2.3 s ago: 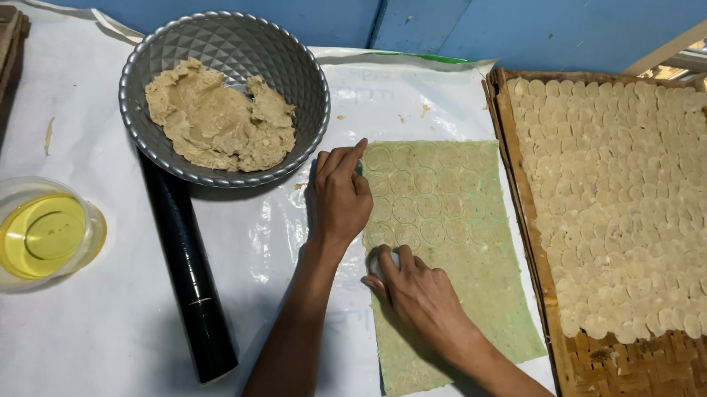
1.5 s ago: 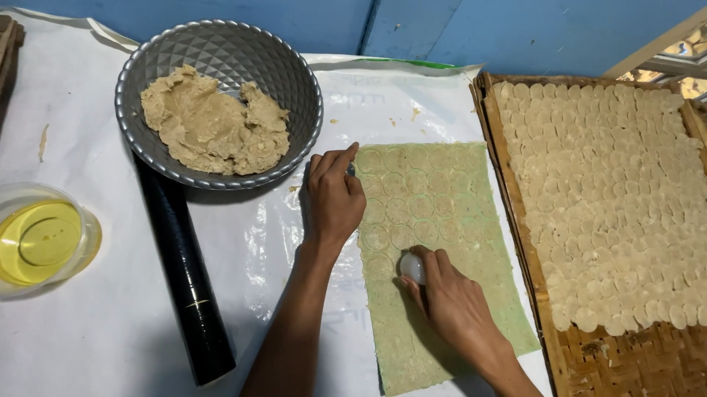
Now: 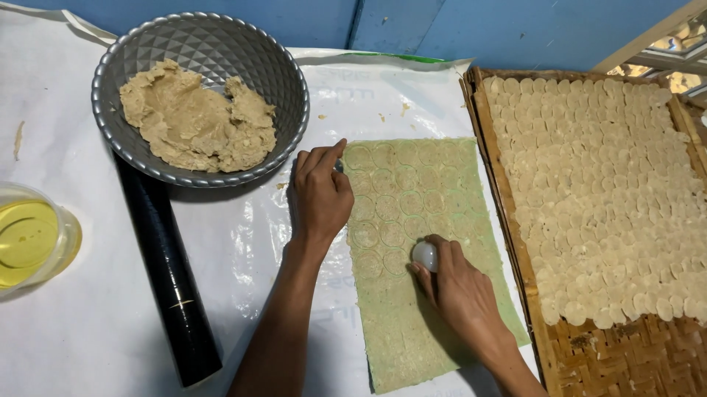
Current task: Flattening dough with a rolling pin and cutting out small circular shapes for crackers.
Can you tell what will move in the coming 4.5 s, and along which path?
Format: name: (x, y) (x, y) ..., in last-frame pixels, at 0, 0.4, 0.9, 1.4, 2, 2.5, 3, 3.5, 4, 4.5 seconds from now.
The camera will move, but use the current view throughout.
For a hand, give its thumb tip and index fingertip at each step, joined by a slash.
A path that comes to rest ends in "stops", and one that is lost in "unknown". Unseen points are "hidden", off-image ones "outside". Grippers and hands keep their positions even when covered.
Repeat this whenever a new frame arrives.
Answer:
small translucent white round cutter: (425, 256) (418, 253) (434, 251) (447, 254) (443, 250) (478, 253) (465, 250) (509, 245) (494, 251) (493, 253)
right hand: (415, 265)/(433, 242) (406, 257)/(426, 248) (427, 255)/(437, 247) (439, 259)/(452, 240) (433, 254)/(448, 244) (468, 262)/(478, 244) (458, 255)/(467, 244) (497, 252)/(509, 238) (485, 256)/(500, 244) (485, 262)/(499, 252)

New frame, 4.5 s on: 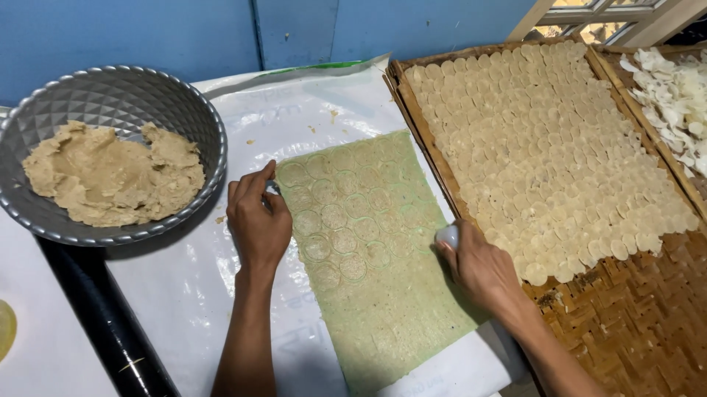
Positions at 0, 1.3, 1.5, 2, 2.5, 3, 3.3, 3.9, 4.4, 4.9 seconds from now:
small translucent white round cutter: (447, 237) (336, 294) (321, 291) (317, 287) (363, 282) (346, 277) (345, 277) (388, 273) (379, 270) (370, 268)
green sheet with flattened dough: (369, 254) (369, 239) (367, 238) (367, 238) (367, 241) (365, 241) (367, 241) (367, 233) (366, 237) (365, 239)
left hand: (268, 199)/(275, 166) (267, 191)/(255, 157) (266, 190)/(255, 157) (267, 191)/(260, 158) (270, 191)/(265, 159) (269, 192)/(264, 159) (269, 191)/(264, 160) (271, 191)/(267, 154) (267, 193)/(264, 159) (267, 194)/(265, 160)
right hand: (440, 247)/(455, 234) (328, 311)/(345, 273) (313, 304)/(331, 270) (306, 296)/(328, 273) (352, 295)/(369, 264) (332, 282)/(359, 269) (333, 286)/(356, 266) (374, 281)/(392, 260) (370, 281)/(389, 253) (357, 273)/(379, 260)

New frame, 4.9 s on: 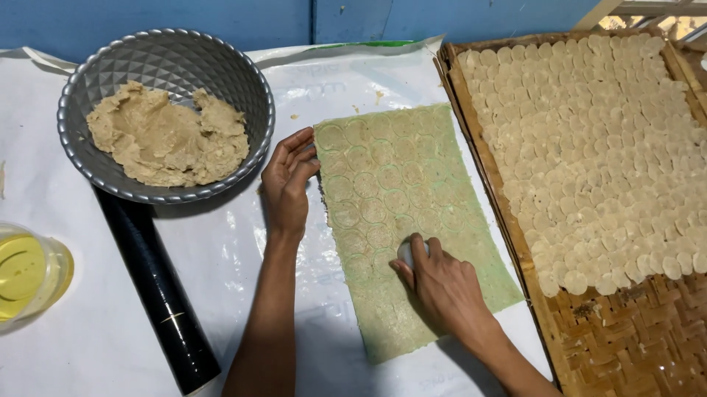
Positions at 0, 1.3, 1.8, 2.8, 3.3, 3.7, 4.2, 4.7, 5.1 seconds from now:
small translucent white round cutter: (407, 253) (434, 243) (429, 243) (467, 247) (459, 244) (475, 241) (491, 240) (482, 236) (474, 328)
right hand: (394, 256)/(416, 245) (427, 251)/(440, 230) (422, 248)/(438, 236) (460, 253)/(477, 233) (452, 247)/(464, 235) (472, 246)/(480, 230) (485, 249)/(498, 232) (476, 242)/(494, 233) (472, 322)/(487, 308)

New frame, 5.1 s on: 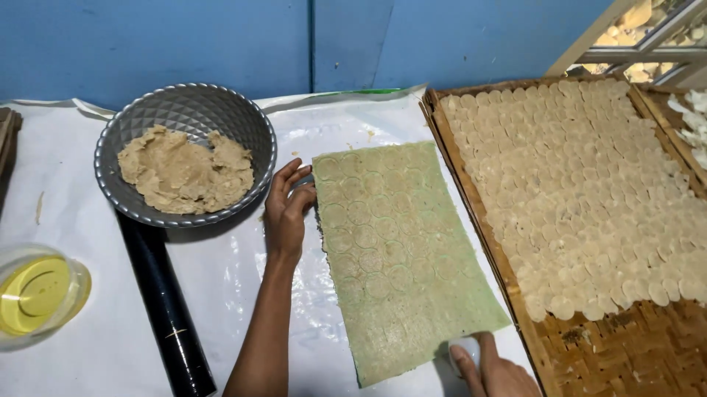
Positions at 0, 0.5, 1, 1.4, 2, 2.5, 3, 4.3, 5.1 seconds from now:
small translucent white round cutter: (464, 353) (456, 322) (355, 288) (345, 283) (366, 285) (360, 311) (357, 313) (372, 278) (411, 273)
green sheet with flattened dough: (397, 251) (386, 228) (378, 216) (379, 216) (378, 220) (378, 216) (377, 215) (377, 215) (381, 220)
left hand: (308, 194)/(301, 161) (297, 185)/(294, 163) stops
right hand: (461, 345)/(478, 334) (456, 316)/(459, 314) (347, 301)/(366, 273) (335, 291)/(361, 268) (356, 294)/(376, 273) (353, 324)/(370, 291) (350, 324)/(368, 291) (362, 283)/(383, 264) (400, 281)/(417, 258)

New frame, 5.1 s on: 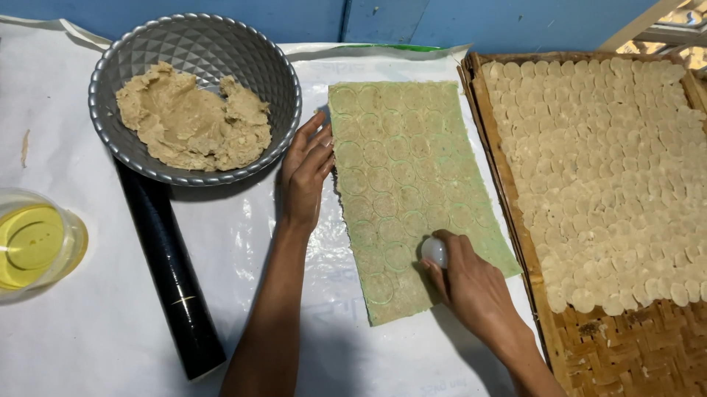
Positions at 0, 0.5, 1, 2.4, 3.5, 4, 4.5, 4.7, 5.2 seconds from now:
small translucent white round cutter: (434, 251) (421, 248) (421, 250) (450, 239) (472, 244) (461, 237) (510, 240) (499, 244) (482, 231)
green sheet with flattened dough: (414, 193) (413, 192) (413, 193) (414, 192) (404, 196) (401, 194) (397, 194) stops
left hand: (326, 146)/(324, 113) (328, 149)/(325, 113) (328, 143)/(323, 109) (331, 153)/(331, 126) (317, 143)/(322, 138) (315, 145)/(321, 139) (312, 141)/(317, 134) stops
right hand: (422, 259)/(441, 236) (409, 252)/(433, 238) (416, 256)/(427, 240) (443, 245)/(455, 233) (467, 252)/(474, 231) (455, 242)/(471, 231) (500, 245)/(510, 233) (494, 252)/(503, 232) (477, 239)/(492, 232)

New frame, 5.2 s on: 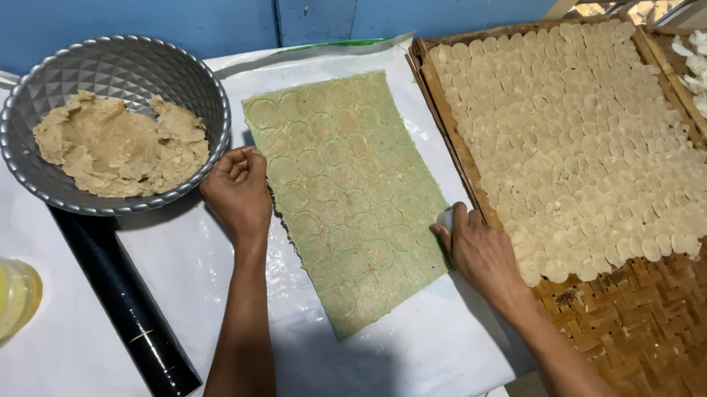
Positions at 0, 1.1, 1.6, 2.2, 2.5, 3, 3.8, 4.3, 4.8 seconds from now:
small translucent white round cutter: (445, 221) (375, 273) (354, 268) (357, 266) (397, 261) (384, 260) (417, 256) (410, 256) (457, 239)
green sheet with flattened dough: (348, 194) (351, 175) (348, 173) (352, 175) (351, 178) stops
left hand: (253, 157)/(257, 149) (267, 156)/(255, 123) (271, 159)/(260, 126) (270, 160)/(262, 125) (269, 159)/(261, 126) (272, 160)/(262, 127) (271, 160)/(264, 127) (272, 161)/(264, 126) (274, 155)/(261, 123)
right hand: (441, 230)/(456, 220) (367, 286)/(384, 255) (346, 276)/(369, 249) (349, 278)/(366, 253) (388, 273)/(404, 244) (373, 268)/(398, 244) (410, 268)/(420, 240) (401, 262)/(419, 244) (449, 250)/(460, 226)

